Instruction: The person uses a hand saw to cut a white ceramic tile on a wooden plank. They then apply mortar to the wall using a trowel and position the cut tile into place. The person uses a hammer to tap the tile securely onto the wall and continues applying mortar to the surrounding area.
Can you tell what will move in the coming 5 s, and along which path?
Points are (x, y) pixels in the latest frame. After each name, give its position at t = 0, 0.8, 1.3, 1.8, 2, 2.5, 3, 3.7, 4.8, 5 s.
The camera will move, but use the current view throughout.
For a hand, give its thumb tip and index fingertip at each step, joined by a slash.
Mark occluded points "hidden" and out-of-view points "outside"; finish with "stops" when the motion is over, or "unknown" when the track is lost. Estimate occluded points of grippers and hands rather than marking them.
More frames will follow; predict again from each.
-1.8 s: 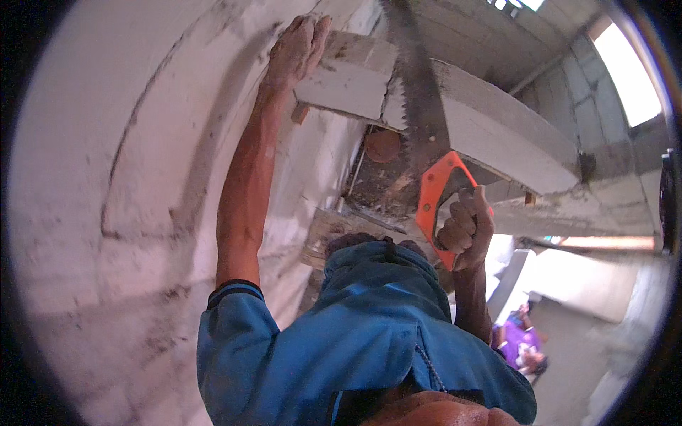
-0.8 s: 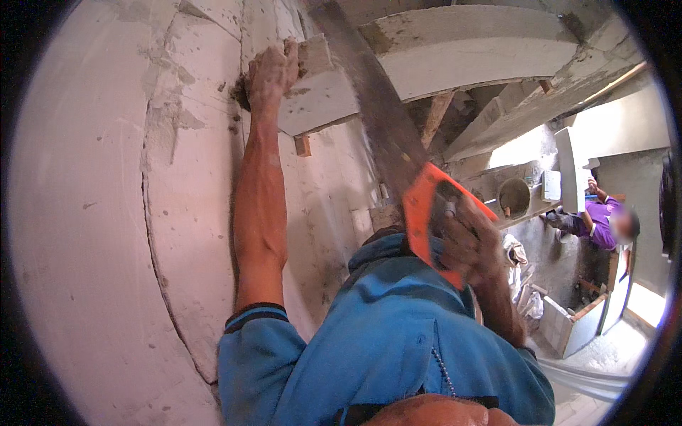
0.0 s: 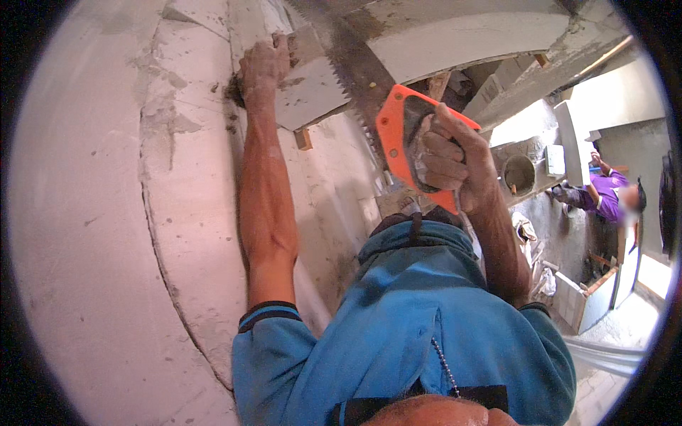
hand saw with orange handle: (373, 91) (412, 147) (407, 146) (395, 151) (356, 118) (358, 114) (450, 113) (494, 88) (514, 56) (520, 73)
white mortar-stained block: (309, 80) (314, 81) (312, 80) (309, 80) (301, 83) (301, 83) (321, 73) (305, 79) stops
left hand: (281, 32)/(270, 52) (281, 36)/(272, 47) (287, 33)/(270, 49) (281, 36)/(269, 49) (283, 35)/(272, 46) (284, 33)/(272, 40) (278, 31)/(272, 40) (357, 104)/(350, 107) (296, 94)/(298, 22) (288, 98)/(294, 30)
right hand: (447, 122)/(447, 148) (493, 193)/(473, 197) (488, 196)/(467, 200) (470, 217)/(463, 231) (420, 172)/(423, 196) (417, 152)/(431, 177) (498, 214)/(495, 224) (532, 205)/(519, 205) (557, 149)/(550, 156) (554, 169)/(545, 169)

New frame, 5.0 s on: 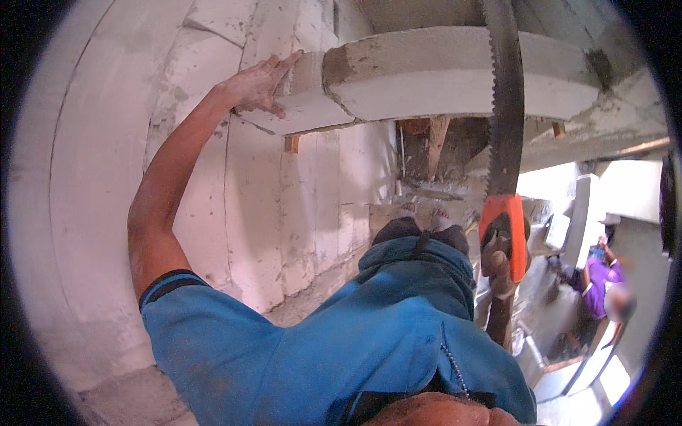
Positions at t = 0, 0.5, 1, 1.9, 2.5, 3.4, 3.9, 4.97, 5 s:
hand saw with orange handle: (506, 144) (526, 163) (527, 156) (534, 325) (521, 355) (440, 312) (425, 298) (449, 315) (447, 314)
white mortar-stained block: (300, 96) (299, 96) (276, 96) (461, 213) (474, 248) (451, 250) (461, 246) (463, 258) (462, 257)
left hand: (279, 113)/(298, 52) (273, 113)/(295, 50) (246, 118)/(267, 41) (492, 235)/(508, 165) (484, 233)/(474, 244) (462, 247)/(450, 249) (468, 246)/(460, 246) (465, 254)/(478, 273) (466, 253)/(475, 273)
right hand: (496, 255)/(494, 249) (482, 255)/(482, 244) (487, 247)/(479, 253) (472, 359)/(475, 346) (492, 367)/(480, 362) (422, 314)/(414, 311) (408, 300)/(398, 299) (437, 305)/(433, 307) (436, 306)/(432, 308)

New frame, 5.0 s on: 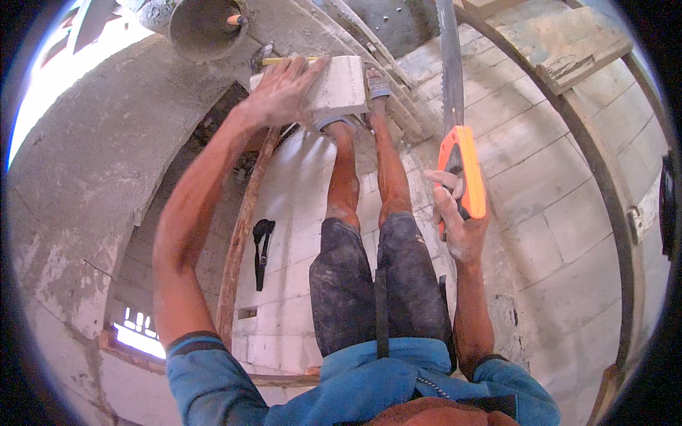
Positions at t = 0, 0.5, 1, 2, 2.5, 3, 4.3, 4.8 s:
hand saw with orange handle: (453, 104) (433, 147) (405, 135) (372, 80) (374, 89) (384, 101) (371, 69) (384, 98)
white mortar-stained block: (323, 89) (310, 76) (314, 64) (313, 60) (317, 61) (319, 63) (317, 58) (319, 56)
left hand: (309, 111)/(324, 53) (305, 72)/(345, 49) (320, 56)/(349, 44) (340, 60)/(313, 36) (341, 67)/(316, 40) (341, 76)/(323, 43) (340, 81)/(321, 46) (341, 77)/(317, 45)
right hand: (440, 188)/(450, 184) (420, 208)/(424, 199) (401, 199)/(403, 196) (377, 126)/(388, 121) (384, 127)/(397, 130) (396, 148)/(408, 151) (377, 104)/(389, 102) (399, 148)/(402, 143)

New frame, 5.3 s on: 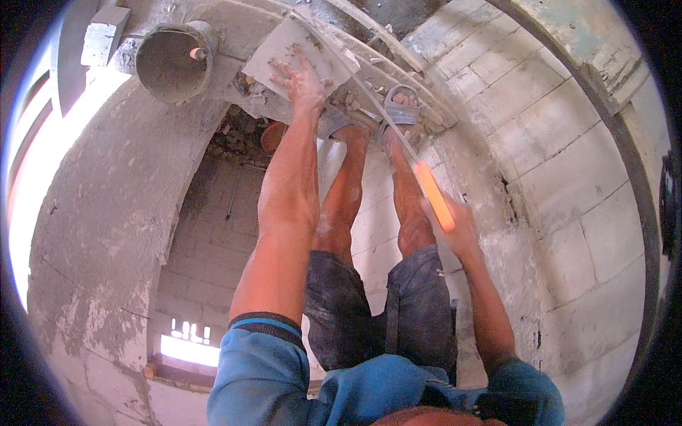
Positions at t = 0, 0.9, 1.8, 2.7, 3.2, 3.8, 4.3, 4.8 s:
hand saw with orange handle: (396, 131) (379, 105) (377, 92) (383, 98) (390, 105) (385, 113) (384, 109) (373, 102)
right hand: (420, 196)/(425, 186) (407, 167)/(413, 156) (399, 141)/(398, 111) (411, 151)/(412, 125) (415, 150)/(415, 136) (406, 166)/(409, 156) (401, 155)/(402, 135) (400, 150)/(399, 132)

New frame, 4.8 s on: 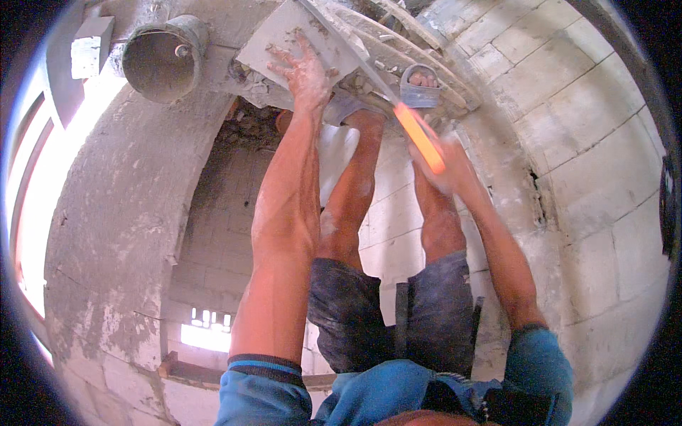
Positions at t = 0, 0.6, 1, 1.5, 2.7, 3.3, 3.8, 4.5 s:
hand saw with orange handle: (384, 87) (363, 64) (365, 57) (371, 66) (421, 112) (377, 64) (374, 68) (414, 116)
right hand: (416, 144)/(416, 122) (390, 111)/(396, 106) (397, 108)/(401, 105) (397, 123)/(401, 115) (442, 155)/(441, 130) (412, 134)/(412, 120) (402, 117)/(402, 108) (436, 164)/(434, 153)

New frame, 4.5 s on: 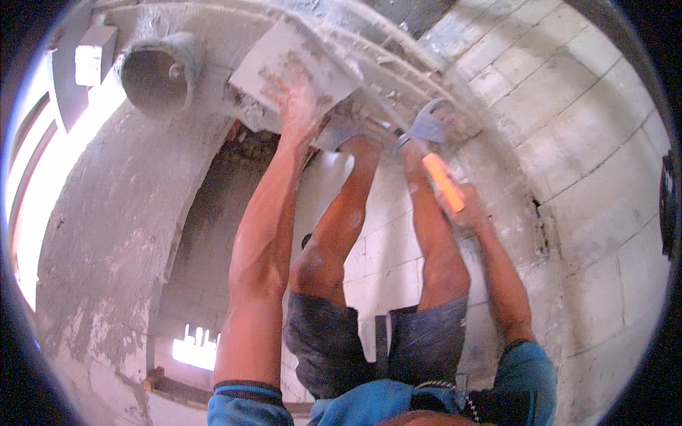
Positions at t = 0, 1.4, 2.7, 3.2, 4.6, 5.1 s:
hand saw with orange handle: (409, 136) (383, 75) (359, 85) (371, 85) (365, 74) (362, 72)
white mortar-stained block: (294, 70) (292, 81) (292, 86) (289, 84) (290, 80) (290, 78)
left hand: (328, 94)/(292, 55) (326, 102)/(282, 66) (325, 109)/(284, 75) (326, 103)/(279, 71) (332, 107)/(278, 66) (330, 107)/(284, 64)
right hand: (432, 187)/(430, 175) (423, 121)/(422, 124) (394, 139)/(389, 123) (411, 136)/(408, 122) (402, 125)/(408, 116) (412, 129)/(399, 109)

